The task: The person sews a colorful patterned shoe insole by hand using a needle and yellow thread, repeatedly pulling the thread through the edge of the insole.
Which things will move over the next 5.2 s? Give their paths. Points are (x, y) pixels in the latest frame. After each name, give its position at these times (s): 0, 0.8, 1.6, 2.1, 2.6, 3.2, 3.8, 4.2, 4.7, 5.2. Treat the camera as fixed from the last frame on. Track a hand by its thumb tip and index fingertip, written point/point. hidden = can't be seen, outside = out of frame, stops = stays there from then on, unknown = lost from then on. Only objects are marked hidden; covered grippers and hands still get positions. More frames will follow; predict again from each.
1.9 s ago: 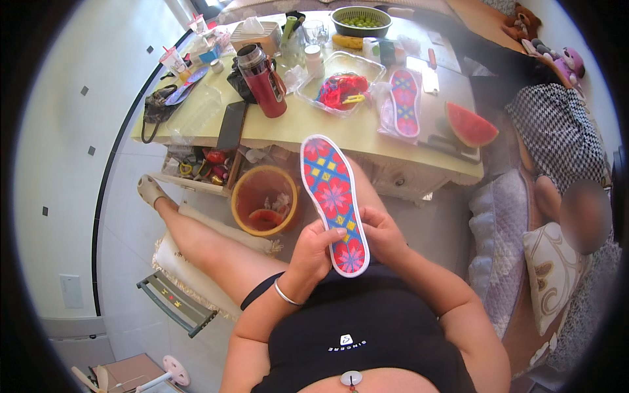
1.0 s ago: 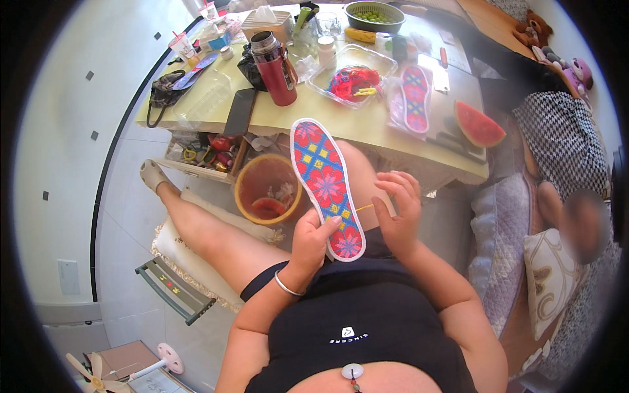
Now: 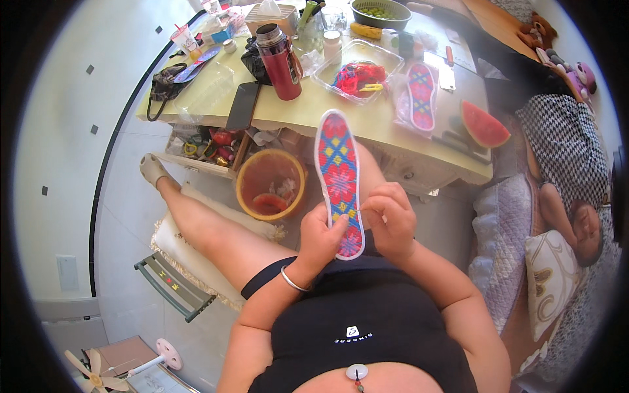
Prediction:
colorful patterned insole: (339, 184) (315, 192) (314, 191) (318, 188) (318, 184) (317, 190) (288, 184) (291, 200) (298, 198) (298, 198)
needle with yellow thread: (360, 208) (366, 201) (340, 218) (338, 218) (331, 216) (393, 184) (435, 161) (323, 210) (302, 221) (303, 221)
left hand: (345, 216)/(348, 206) (327, 222)/(329, 211) (327, 225)/(327, 215) (330, 227)/(331, 218) (327, 225)/(327, 216) (324, 224)/(325, 201) (300, 209)/(298, 192) (292, 207)/(308, 213) (291, 211)/(311, 218) (294, 209)/(310, 220)
right hand: (365, 207)/(368, 208) (380, 201)/(380, 198) (348, 222)/(350, 221) (348, 226)/(351, 227) (340, 220)/(343, 217) (335, 210)/(335, 213) (464, 139)/(459, 138) (334, 208)/(332, 206) (313, 226)/(311, 222) (314, 224)/(313, 222)

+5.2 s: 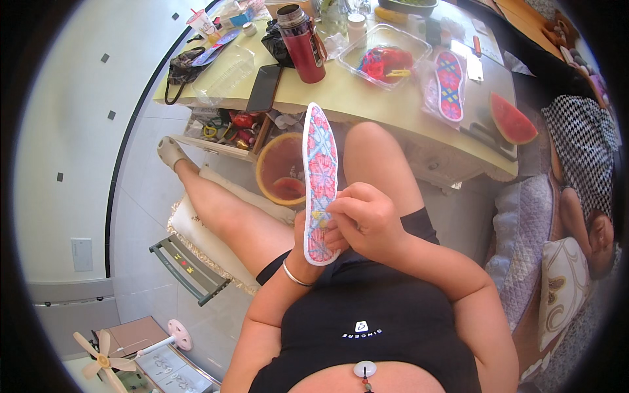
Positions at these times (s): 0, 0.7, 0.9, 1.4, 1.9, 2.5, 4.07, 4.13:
colorful patterned insole: (321, 184) (333, 181) (335, 181) (332, 174) (314, 174) (316, 174) (327, 173) (326, 173)
needle with yellow thread: (325, 209) (339, 202) (343, 200) (353, 195) (369, 187) (343, 202) hidden hidden
left hand: (316, 196)/(332, 208) (343, 209)/(340, 187) (346, 210)/(341, 187) (344, 207)/(338, 184) (329, 206)/(321, 184) (331, 207)/(326, 189) (336, 205)/(334, 183) (335, 204)/(334, 183)
right hand: (337, 213)/(336, 210) (362, 202)/(356, 197) (359, 204)/(353, 201) (367, 200)/(368, 194) (382, 188)/(378, 185) (355, 205)/(354, 204) (353, 191)/(353, 196) (361, 180)/(360, 184)

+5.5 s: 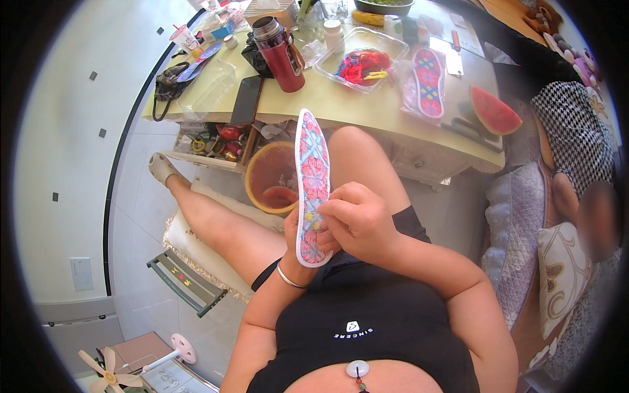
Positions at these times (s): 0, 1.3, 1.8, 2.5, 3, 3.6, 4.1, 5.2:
colorful patterned insole: (313, 187) (323, 181) (316, 181) (298, 184) (298, 183) (300, 182) (306, 178) (268, 181)
needle with yellow thread: (317, 210) hidden (356, 192) (383, 180) (327, 209) (328, 209) (333, 209) (425, 151)
left hand: (302, 198)/(328, 197) (335, 212)/(330, 188) (332, 208)/(329, 191) (313, 211)/(307, 194) (315, 214)/(310, 197) (317, 214)/(311, 201) (319, 215)/(314, 205) (276, 202)/(287, 202)
right hand: (328, 215)/(328, 212) (352, 205)/(346, 197) (351, 199)/(350, 183) (417, 154)/(415, 148) (338, 212)/(339, 211) (340, 213)/(342, 212) (338, 213)/(344, 211) (461, 124)/(454, 121)

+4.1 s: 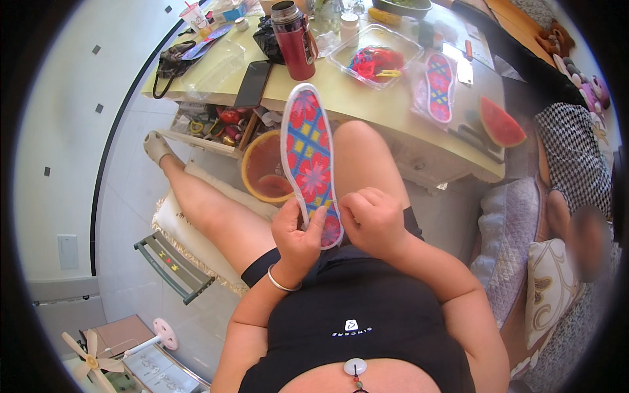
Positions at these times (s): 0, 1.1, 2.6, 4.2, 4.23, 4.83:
colorful patterned insole: (312, 169) (272, 168) (315, 176) (310, 172) (306, 171) (298, 169)
needle with yellow thread: (337, 202) (432, 154) hidden (335, 193) (343, 190) (326, 199)
left hand: (321, 208)/(317, 197) (279, 191)/(289, 192) (318, 205)/(321, 188) (321, 203)/(317, 190) (317, 203)/(313, 190) (314, 206)/(310, 192)
right hand: (342, 207)/(348, 206) (470, 131)/(463, 128) (342, 205)/(340, 205) (369, 183)/(368, 176) (388, 169)/(384, 162) (339, 204)/(338, 201)

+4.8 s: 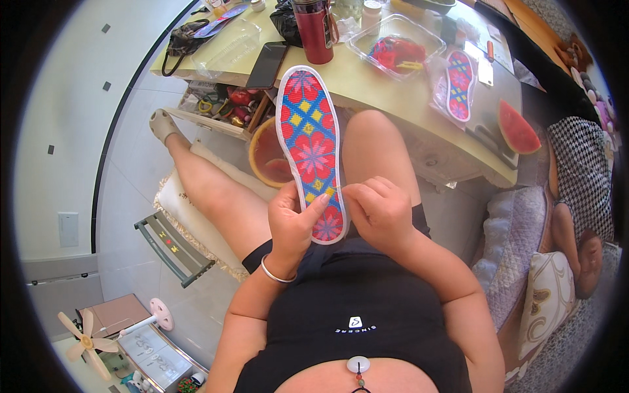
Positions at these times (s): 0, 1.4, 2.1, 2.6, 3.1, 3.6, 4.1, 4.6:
colorful patterned insole: (313, 155) (325, 159) (295, 162) (299, 164) (302, 162) (328, 159) (321, 154) (293, 150)
needle with yellow thread: (340, 190) hidden (439, 148) (313, 200) (315, 199) (336, 185) (354, 174) (471, 140)
left hand: (326, 195)/(323, 180) (328, 197)/(330, 174) (291, 186)/(297, 197) (292, 190)/(307, 201) (296, 185)/(313, 195) (324, 191)/(332, 178) (329, 192)/(331, 175) (306, 185)/(305, 178)
right hand: (353, 196)/(352, 193) (352, 186)/(349, 189) (474, 131)/(470, 123) (322, 203)/(328, 199) (324, 201)/(328, 197) (344, 189)/(342, 190) (355, 185)/(354, 171) (507, 133)/(504, 125)

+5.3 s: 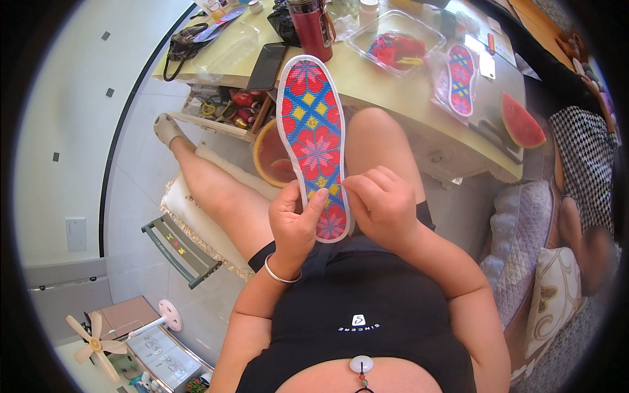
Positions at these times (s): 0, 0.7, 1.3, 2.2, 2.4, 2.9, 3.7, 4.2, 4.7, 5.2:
colorful patterned insole: (316, 149) (328, 150) (337, 160) (318, 155) (309, 168) (305, 167) (308, 168) (338, 166) (333, 163) (306, 169)
needle with yellow thread: (340, 184) (336, 188) (343, 184) (353, 177) (319, 198) stops
left hand: (324, 192)/(325, 182) (327, 197)/(323, 187) (333, 201)/(331, 175) (315, 191)/(325, 185) (300, 185)/(319, 195) (296, 184)/(318, 194) (302, 188)/(321, 198) (338, 198)/(341, 181) (332, 195)/(337, 178) (297, 184)/(313, 197)
right hand: (351, 189)/(352, 185) (347, 188)/(352, 185) (373, 148)/(368, 148) (364, 180)/(360, 178) (337, 198)/(335, 195) (327, 203)/(332, 199) (330, 199)/(332, 196) (353, 192)/(347, 188) (353, 193)/(349, 194) (331, 196)/(333, 198)

